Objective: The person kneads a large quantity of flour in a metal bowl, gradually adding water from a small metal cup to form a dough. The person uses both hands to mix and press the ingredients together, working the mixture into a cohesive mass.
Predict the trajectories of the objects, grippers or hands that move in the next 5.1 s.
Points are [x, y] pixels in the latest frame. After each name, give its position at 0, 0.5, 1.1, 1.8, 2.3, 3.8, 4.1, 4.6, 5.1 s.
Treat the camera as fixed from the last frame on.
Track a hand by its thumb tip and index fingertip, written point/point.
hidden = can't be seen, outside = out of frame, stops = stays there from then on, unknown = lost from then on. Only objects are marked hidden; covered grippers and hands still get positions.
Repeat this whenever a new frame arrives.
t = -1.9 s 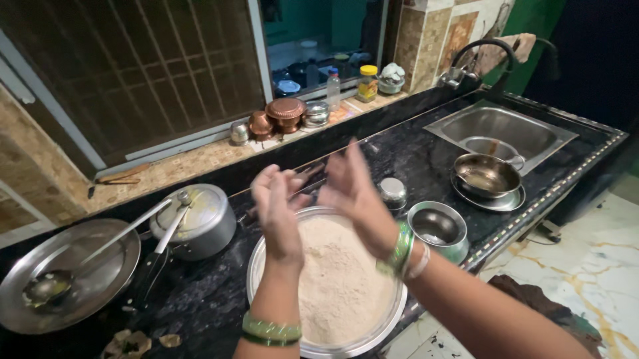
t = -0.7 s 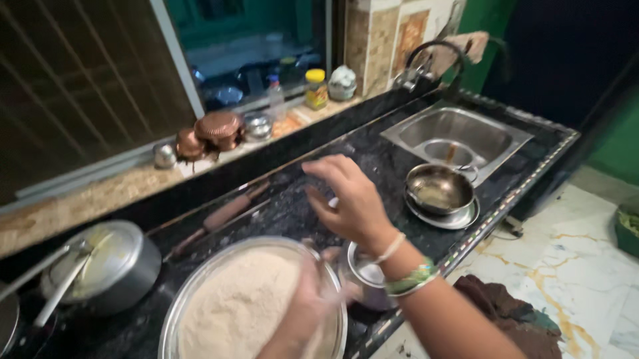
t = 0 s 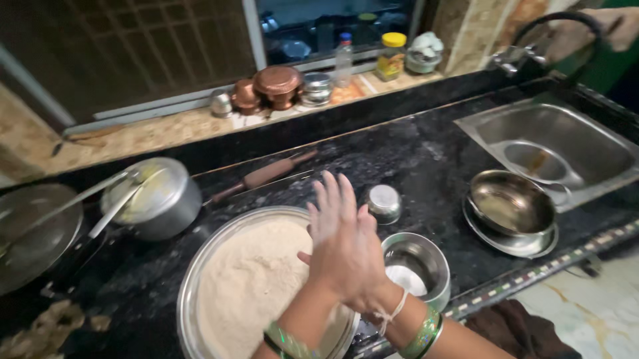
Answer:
round steel water pot: [411, 273] [411, 273] [411, 273] [410, 277] [371, 255] [314, 244] [314, 241] stops
beige flour dough mixture: [260, 289] [260, 289] [269, 301] [270, 294] [269, 299] [275, 303] [269, 301] stops
left hand: [367, 219]/[340, 175] [280, 215]/[246, 184] [302, 344]/[244, 296] [306, 283]/[284, 252] [307, 300]/[271, 263] [281, 282]/[282, 269] [303, 325]/[267, 275] [302, 291]/[282, 262] [308, 311]/[274, 273]
right hand: [367, 217]/[331, 203] [300, 216]/[249, 235] [432, 320]/[417, 253] [426, 301]/[440, 288] [391, 282]/[403, 260] [340, 277]/[337, 252] [336, 279]/[339, 254] [334, 276]/[333, 252] [333, 277]/[334, 252]

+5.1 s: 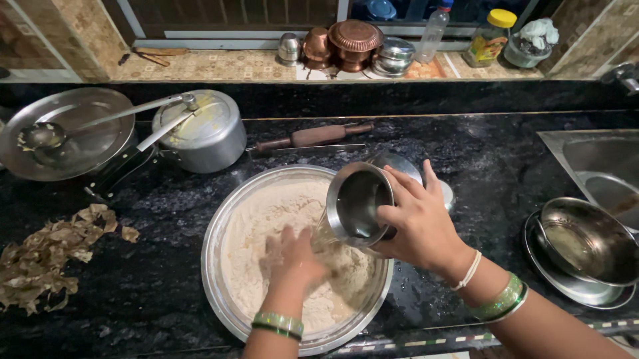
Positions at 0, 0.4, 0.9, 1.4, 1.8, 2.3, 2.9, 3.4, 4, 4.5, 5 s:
round steel water pot: [368, 202] [366, 198] [366, 192] [442, 227] [468, 256] [456, 275] [452, 279] stops
large wide steel mixing bowl: [298, 260] [298, 260] [298, 260] [298, 260] [298, 260] [298, 260] [298, 260] [292, 252] [286, 254] [290, 254] [294, 252]
left hand: [332, 274]/[307, 228] [308, 239]/[301, 218] [332, 261]/[315, 240] [305, 240]/[303, 220] [348, 245]/[352, 230] [349, 313]/[354, 296] [305, 229]/[309, 200] [334, 253]/[338, 221] [298, 276]/[318, 252] [311, 240]/[312, 239] [316, 205]/[305, 176]
right hand: [374, 249]/[384, 224] [369, 243]/[378, 221] [367, 235]/[381, 217] [451, 249]/[470, 241] [469, 277]/[491, 275] [447, 297]/[467, 300] [365, 308]/[392, 299] [372, 300]/[390, 292] stops

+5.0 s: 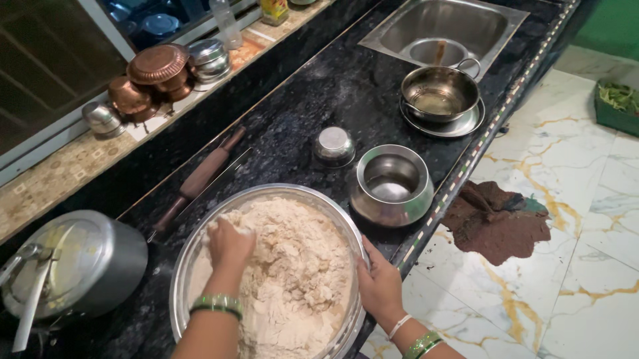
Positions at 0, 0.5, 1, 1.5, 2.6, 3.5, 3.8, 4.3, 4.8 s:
beige flour dough mixture: [274, 277] [271, 277] [270, 283] [275, 278] [269, 283] [270, 279] [270, 278] [253, 282] [263, 282]
left hand: [251, 229]/[219, 215] [324, 217]/[307, 211] [307, 295]/[295, 249] [272, 247]/[272, 240] [354, 252]/[349, 252] [282, 281]/[290, 280] [283, 256]/[287, 256] [272, 300]/[275, 286] [238, 230]/[236, 219]
right hand: [358, 259]/[364, 237] [361, 255]/[365, 236] [359, 256]/[363, 237] [358, 257]/[364, 238] [363, 253]/[355, 238] [359, 254]/[354, 238] [360, 257]/[362, 249] [356, 292]/[370, 291] [340, 267]/[341, 225]

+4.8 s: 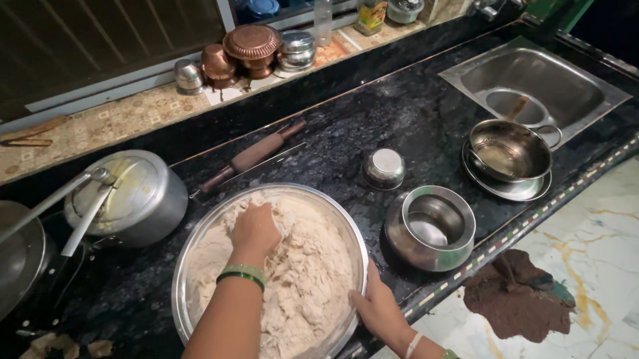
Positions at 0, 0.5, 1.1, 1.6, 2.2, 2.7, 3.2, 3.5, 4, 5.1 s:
large wide steel mixing bowl: [271, 282] [282, 287] [284, 288] [284, 283] [282, 281] [276, 288] [275, 283] [279, 285] [278, 290] [280, 281]
left hand: [268, 221]/[269, 210] [294, 234]/[293, 229] [280, 294]/[288, 289] [277, 249]/[280, 252] [258, 254]/[255, 240] [243, 251]/[236, 238] [282, 211]/[281, 212] [305, 243]/[301, 238] [287, 320]/[293, 318] [268, 243]/[264, 237]
right hand: [351, 292]/[365, 252] [369, 287]/[382, 251] [369, 292]/[381, 252] [366, 293]/[375, 274] [365, 285]/[374, 254] [364, 295]/[368, 269] [366, 286]/[371, 257] [369, 282]/[372, 255] [367, 286]/[370, 257] [365, 304]/[375, 294]

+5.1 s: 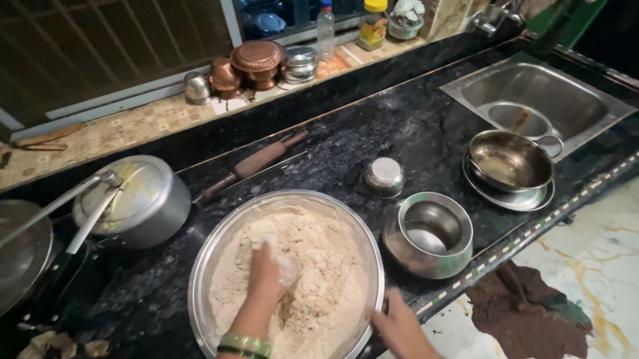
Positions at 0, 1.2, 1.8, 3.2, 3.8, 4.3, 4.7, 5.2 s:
large wide steel mixing bowl: [287, 285] [284, 291] [290, 284] [290, 283] [292, 276] [287, 278] [286, 260] [290, 288]
beige flour dough mixture: [290, 281] [288, 279] [288, 284] [289, 280] [283, 279] [281, 280] [282, 260] [289, 288]
left hand: [276, 248]/[272, 242] [363, 253]/[361, 257] [295, 278]/[299, 275] [352, 235]/[355, 248] [329, 333]/[333, 337] [271, 286]/[279, 289] [281, 246]/[282, 246] [288, 275]/[279, 264]
right hand: [370, 310]/[380, 301] [377, 247]/[373, 237] [375, 260]/[377, 250] [386, 302]/[375, 288] [374, 290]/[375, 268] [362, 296]/[370, 268] [361, 282]/[372, 255] [303, 288]/[315, 257]

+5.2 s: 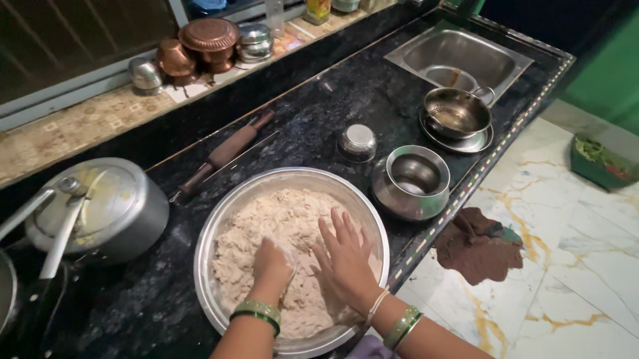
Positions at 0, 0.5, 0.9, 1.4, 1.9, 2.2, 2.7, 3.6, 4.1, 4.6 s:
large wide steel mixing bowl: [292, 261] [289, 257] [280, 263] [284, 265] [284, 265] [284, 264] [285, 266] [273, 266] [271, 266] [269, 262]
beige flour dough mixture: [291, 261] [292, 257] [287, 258] [287, 260] [285, 262] [286, 261] [287, 264] [278, 265] stops
left hand: [286, 249]/[274, 241] [289, 241]/[285, 229] [315, 194]/[312, 192] [367, 229]/[368, 232] [318, 288]/[329, 284] [301, 250]/[305, 253] [300, 237]/[300, 242] [307, 191]/[305, 193] [360, 249]/[360, 251] [311, 309]/[327, 302]
right hand: [316, 250]/[321, 219] [376, 255]/[377, 237] [366, 218]/[366, 205] [378, 202]/[359, 201] [353, 222]/[367, 201] [352, 222]/[367, 201] [353, 222]/[365, 202] [368, 217]/[363, 208] [368, 220]/[360, 212] [363, 221]/[364, 210]

